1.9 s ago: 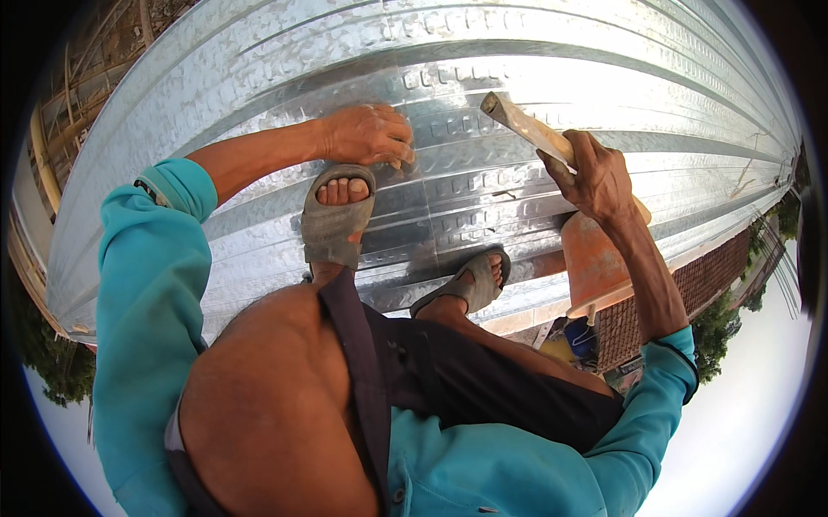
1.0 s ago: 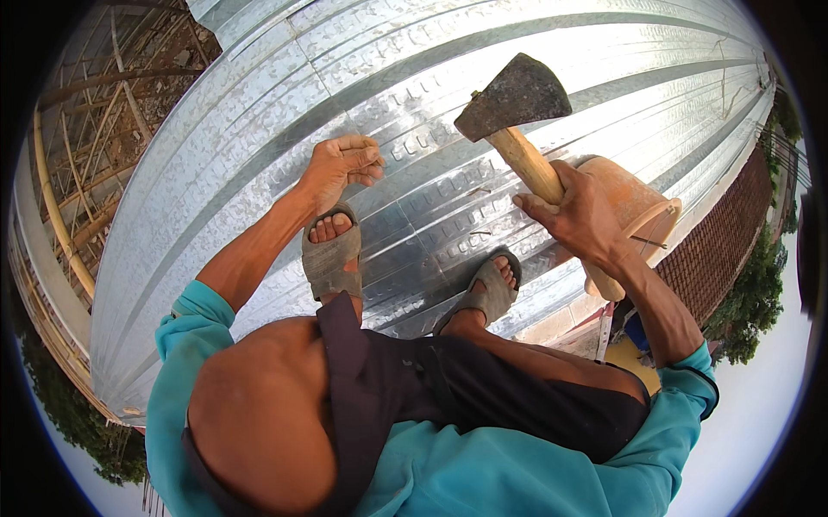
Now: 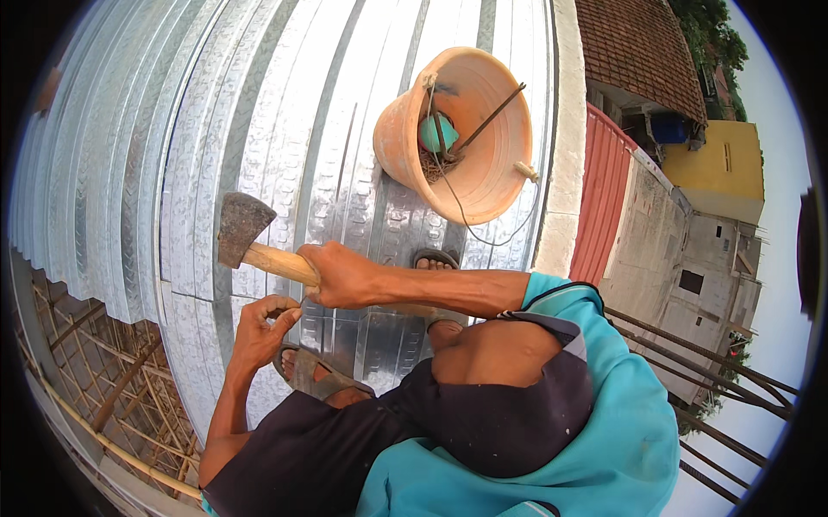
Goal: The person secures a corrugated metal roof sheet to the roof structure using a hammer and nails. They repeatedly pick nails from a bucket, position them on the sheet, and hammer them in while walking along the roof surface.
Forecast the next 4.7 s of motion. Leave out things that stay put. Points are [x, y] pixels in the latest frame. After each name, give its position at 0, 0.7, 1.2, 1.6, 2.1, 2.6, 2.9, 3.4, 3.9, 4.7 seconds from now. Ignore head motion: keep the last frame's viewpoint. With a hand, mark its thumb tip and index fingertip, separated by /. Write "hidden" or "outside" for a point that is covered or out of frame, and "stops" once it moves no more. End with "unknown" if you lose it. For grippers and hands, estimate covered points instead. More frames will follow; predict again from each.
wooden-handled hatchet: [285, 264] [342, 291] [356, 281] [352, 275] [359, 280] [368, 272] [356, 280] [270, 254] [306, 254] [303, 279]
metal nail: hidden hidden hidden hidden [492, 160] [204, 173] [235, 323] [280, 317] [290, 321] [291, 317]
left hand: [290, 315]/[287, 313] [430, 157]/[429, 161] [439, 166]/[435, 166] [462, 159]/[453, 162] [494, 151]/[491, 154] [235, 207]/[223, 166] [245, 314]/[243, 307] [281, 319]/[284, 316] [284, 325]/[289, 324] [288, 322]/[288, 319]
right hand: [303, 291]/[304, 266] [375, 311]/[370, 293] [388, 297]/[383, 287] [387, 296]/[381, 283] [385, 300]/[381, 285] [377, 295]/[378, 275] [367, 304]/[371, 281] [291, 255]/[275, 235] [320, 248]/[301, 232] [313, 277]/[294, 260]

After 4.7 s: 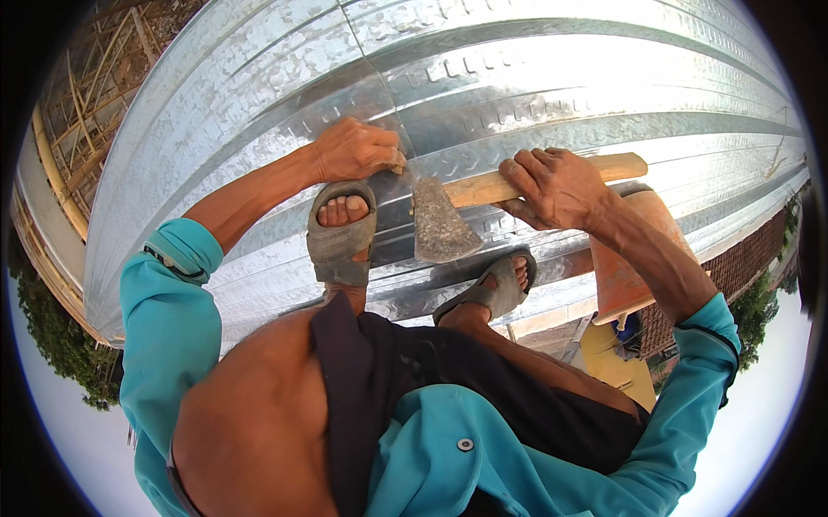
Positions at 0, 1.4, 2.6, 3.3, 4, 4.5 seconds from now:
wooden-handled hatchet: [492, 189] [466, 197] [453, 178] [454, 197] [602, 100] hidden
metal nail: [401, 168] [407, 163] [405, 168] [404, 164] [396, 120] hidden
left hand: [391, 166]/[396, 166] [395, 162]/[399, 162] [396, 168]/[399, 171] [395, 163]/[395, 164] [399, 130]/[400, 108] [686, 324]/[706, 303]
right hand: [502, 203]/[510, 169] [479, 202]/[476, 166] [466, 190]/[476, 159] [464, 207]/[472, 171] [590, 122]/[617, 117] [738, 317]/[725, 331]

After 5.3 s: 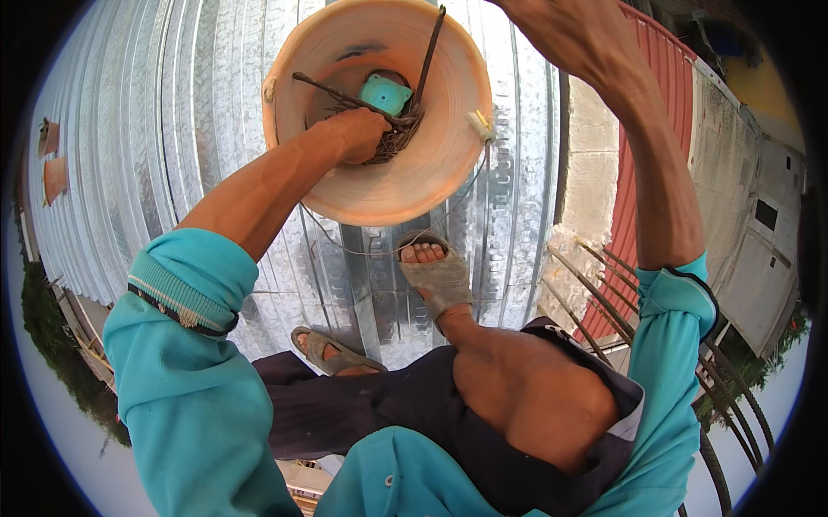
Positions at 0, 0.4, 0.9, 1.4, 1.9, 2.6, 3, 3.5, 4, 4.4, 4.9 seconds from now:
wooden-handled hatchet: hidden hidden hidden hidden hidden hidden [439, 21] outside [206, 90] [191, 271] [257, 255]
metal nail: hidden hidden hidden hidden hidden hidden [416, 139] [418, 130] [206, 273] [276, 308] [301, 303]
left hand: [366, 144]/[378, 139] [369, 139]/[377, 129] [384, 146]/[381, 141] [340, 150]/[340, 150] [371, 147]/[391, 143] [378, 143]/[383, 149] [411, 131]/[414, 142] [416, 118]/[426, 131] [208, 281]/[212, 267] [280, 306]/[280, 299] [304, 304]/[304, 298]
right hand: outside/[529, 2] outside/[533, 17] [459, 1]/[509, 12] [448, 5]/[506, 23] [444, 11]/[505, 29] [439, 18]/[497, 36] [437, 15]/[495, 32] [426, 16]/[493, 29] [192, 117]/[275, 112] [198, 299]/[222, 257] [262, 268]/[263, 237]

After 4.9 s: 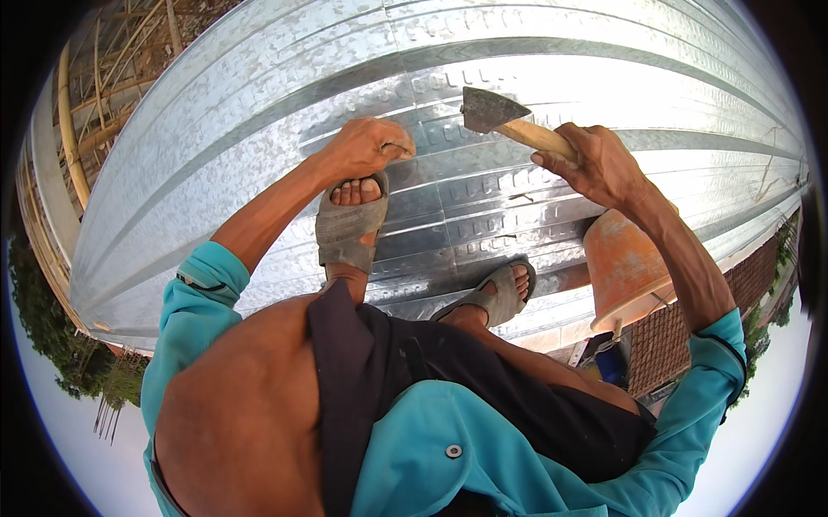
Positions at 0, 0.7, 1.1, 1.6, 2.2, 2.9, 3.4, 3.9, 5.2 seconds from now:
wooden-handled hatchet: [541, 138] [469, 179] [465, 176] [463, 179] [477, 171] [748, 155] hidden hidden hidden
metal nail: [400, 149] [416, 165] [415, 161] [421, 167] [421, 161] [313, 226] hidden hidden hidden
left hand: [403, 155]/[409, 152] [411, 160]/[414, 160] [408, 158]/[414, 159] [410, 160]/[416, 164] [413, 161]/[415, 160] [321, 224]/[326, 215] [320, 350]/[325, 341] [467, 381]/[467, 364] [728, 339]/[725, 321]
right hand: [537, 158]/[566, 156] [483, 187]/[486, 154] [476, 183]/[479, 152] [473, 183]/[481, 153] [490, 179]/[497, 149] [748, 191]/[753, 202] unknown

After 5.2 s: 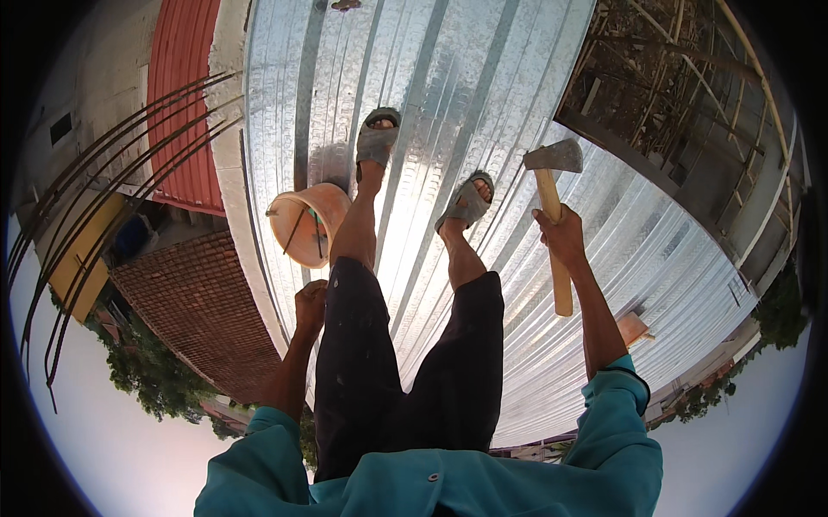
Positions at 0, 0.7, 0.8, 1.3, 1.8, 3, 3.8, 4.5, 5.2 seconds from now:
wooden-handled hatchet: [550, 200] [468, 104] [446, 98] [450, 144] [423, 141] [418, 131] [467, 72] [465, 93] [465, 93]
bent metal nail: hidden hidden hidden hidden hidden hidden hidden [418, 102] [474, 81]
left hand: [324, 287]/[327, 282] [327, 236]/[328, 235] [330, 232]/[329, 230] [326, 213]/[329, 209] [337, 196]/[335, 194] [329, 190]/[333, 190] [294, 201]/[299, 204] [402, 62]/[398, 59] [412, 64]/[410, 61]
right hand: [534, 212]/[543, 218] [469, 110]/[481, 114] [452, 109]/[465, 112] [458, 159]/[468, 161] [431, 153]/[442, 156] [428, 140]/[440, 142] [464, 74]/[477, 77] [419, 108]/[429, 105] [470, 78]/[481, 82]

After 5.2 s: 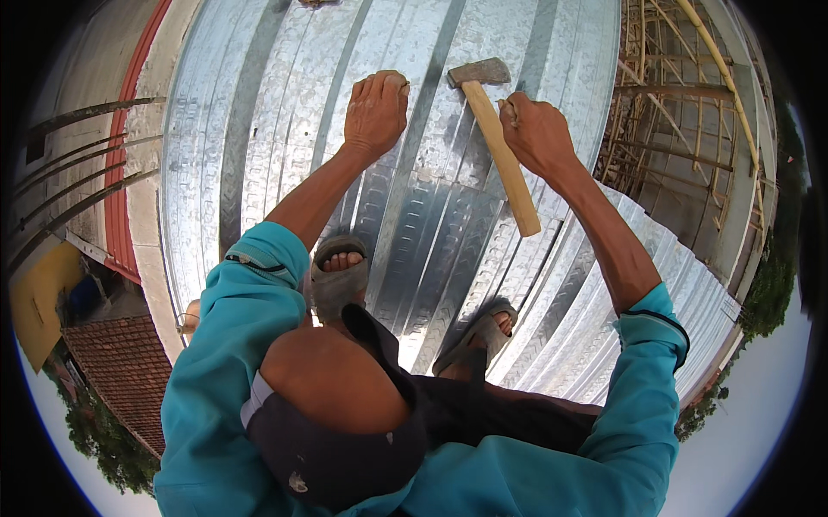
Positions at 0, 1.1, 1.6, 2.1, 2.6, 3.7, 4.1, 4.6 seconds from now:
wooden-handled hatchet: [493, 132] [475, 175] [473, 194] [439, 203] [442, 198] [462, 197] [433, 197] [461, 194]
metal nail: [405, 87] [410, 158] [410, 160] [412, 159] stops
bent metal nail: [510, 110] [541, 202] stops
left hand: [404, 88]/[401, 81] [410, 159]/[410, 152] [412, 161]/[411, 153] [412, 161]/[406, 156] [414, 163]/[411, 155] stops
right hand: [502, 106]/[515, 115] [456, 206]/[470, 183] [461, 222]/[482, 198] [436, 226]/[456, 194] [437, 223]/[458, 192] [450, 219]/[479, 193] [428, 222]/[449, 191] [447, 218]/[476, 190]

